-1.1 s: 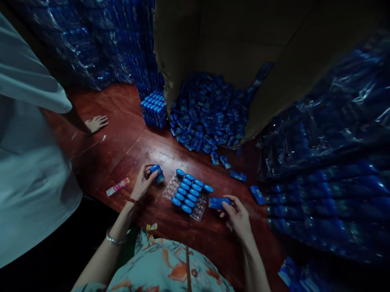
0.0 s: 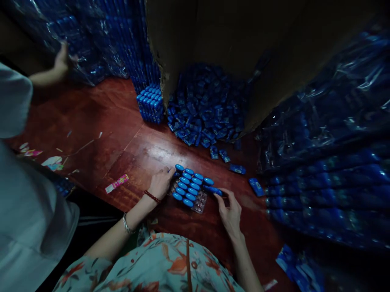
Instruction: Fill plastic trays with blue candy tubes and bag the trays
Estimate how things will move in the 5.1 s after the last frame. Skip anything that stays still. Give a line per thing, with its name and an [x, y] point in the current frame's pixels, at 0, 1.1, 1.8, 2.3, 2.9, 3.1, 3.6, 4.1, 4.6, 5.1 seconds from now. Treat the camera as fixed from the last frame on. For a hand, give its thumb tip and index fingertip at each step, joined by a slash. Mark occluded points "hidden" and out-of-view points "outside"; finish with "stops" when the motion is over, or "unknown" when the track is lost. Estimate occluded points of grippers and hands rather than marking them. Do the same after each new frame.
blue candy tube: [212, 190] [207, 180] stops
blue candy tube: hidden hidden [224, 153] [228, 185] [209, 188] [210, 188] [206, 184] [206, 185] [209, 183] [210, 184]
blue candy tube: hidden hidden hidden hidden [190, 147] [155, 167] [156, 185] [175, 178] [177, 176] [178, 175]
left hand: [168, 175]/[173, 172] [170, 177]/[171, 173] [204, 148]/[205, 145] [209, 160]/[214, 150] [189, 143]/[193, 139] [159, 159]/[161, 155] [161, 177]/[160, 176] [170, 180]/[176, 175] [172, 183]/[180, 177] [186, 147]/[186, 149]
right hand: [218, 194]/[218, 190] [209, 188]/[208, 175] [226, 152]/[225, 147] [226, 187]/[226, 181] [211, 193]/[209, 186] [215, 195]/[211, 188] [213, 191]/[202, 186] [208, 189]/[201, 185] [209, 188]/[203, 178] [228, 170]/[235, 165]

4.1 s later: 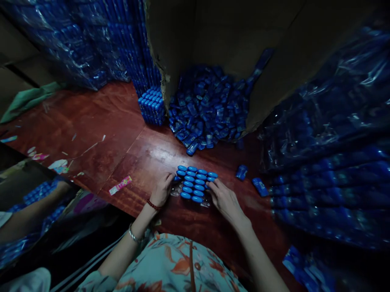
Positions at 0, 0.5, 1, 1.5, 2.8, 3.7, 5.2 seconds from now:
blue candy tube: [241, 172] [241, 172] [237, 171] [231, 205] [212, 190] stops
blue candy tube: [192, 148] [192, 148] [192, 148] [178, 145] [182, 182] stops
blue candy tube: [260, 187] [260, 187] [260, 187] [260, 187] [260, 187] [260, 187] [232, 206]
left hand: [172, 181]/[178, 176] [175, 184]/[182, 177] [188, 147]/[188, 149] [182, 149]/[181, 148] [181, 189]/[182, 189] [186, 151]/[187, 147] [169, 185]/[172, 182]
right hand: [210, 189]/[204, 186] [212, 188]/[205, 179] [231, 170]/[237, 165] [232, 202]/[231, 196] [217, 197]/[208, 186] [218, 174]/[213, 165] [233, 201]/[233, 193]

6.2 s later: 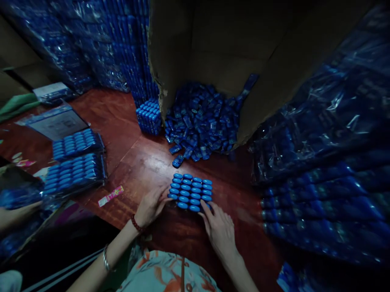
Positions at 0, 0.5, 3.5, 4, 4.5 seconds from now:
clear plastic tray of blue tubes: [190, 193] [190, 193] [148, 185] [147, 134] [146, 99]
left hand: [167, 194]/[170, 185] [179, 163]/[178, 156] [132, 191]/[136, 181] unknown
right hand: [207, 211]/[202, 200] [195, 157]/[184, 148] [160, 178]/[160, 158] [177, 179]/[178, 173] [175, 180]/[176, 173]

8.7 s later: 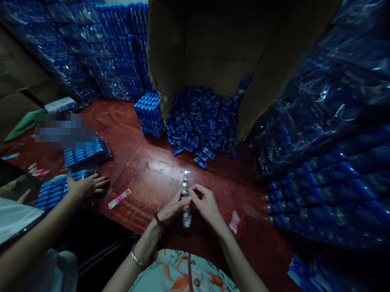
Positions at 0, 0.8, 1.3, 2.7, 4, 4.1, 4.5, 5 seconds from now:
clear plastic tray: [188, 199] [188, 198] [189, 197] [244, 193] stops
blue candy tube: hidden hidden hidden [197, 161] [182, 179] stops
blue candy tube: hidden hidden hidden hidden hidden hidden [195, 159] [193, 180]
left hand: [190, 196]/[190, 186] [193, 200]/[192, 182] [189, 188]/[188, 178] [183, 171]/[186, 164] [195, 213]/[198, 200] [195, 212]/[197, 199] [192, 212]/[196, 199] [191, 211]/[195, 199]
right hand: [188, 189]/[188, 195] [187, 190]/[189, 196] [190, 187]/[189, 192] [200, 165]/[199, 160] [186, 177]/[185, 177] [193, 161]/[192, 161] [196, 164]/[195, 159] [196, 183]/[191, 180]

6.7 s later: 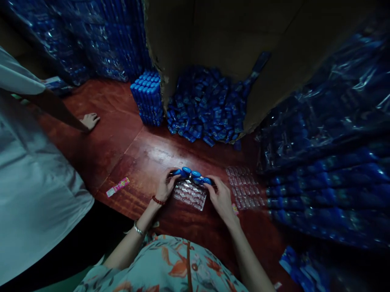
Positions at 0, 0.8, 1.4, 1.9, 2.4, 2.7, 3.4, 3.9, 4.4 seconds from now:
blue candy tube: [204, 180] [193, 182] stops
blue candy tube: [177, 173] [183, 178] stops
bunch of blue candy tubes: hidden [198, 129] [200, 130] [194, 147] [194, 152] stops
blue candy tube: hidden hidden hidden hidden [174, 157] [175, 159] [175, 186] [183, 187] [181, 189]
blue candy tube: hidden hidden hidden hidden [193, 167] [193, 167] [198, 190] [192, 190] [192, 191]
left hand: [179, 174]/[179, 171] [185, 184]/[192, 179] [187, 122]/[184, 115] [187, 147]/[187, 139] [170, 156]/[171, 154] [174, 161]/[175, 155] [172, 189]/[175, 182] [181, 193]/[187, 191] [183, 197]/[189, 191]
right hand: [207, 183]/[204, 178] [195, 188]/[190, 177] [211, 121]/[217, 118] [196, 145]/[200, 137] [197, 168]/[195, 162] [194, 168]/[196, 164] [202, 194]/[200, 188] [194, 194]/[187, 189] [198, 197]/[194, 185]

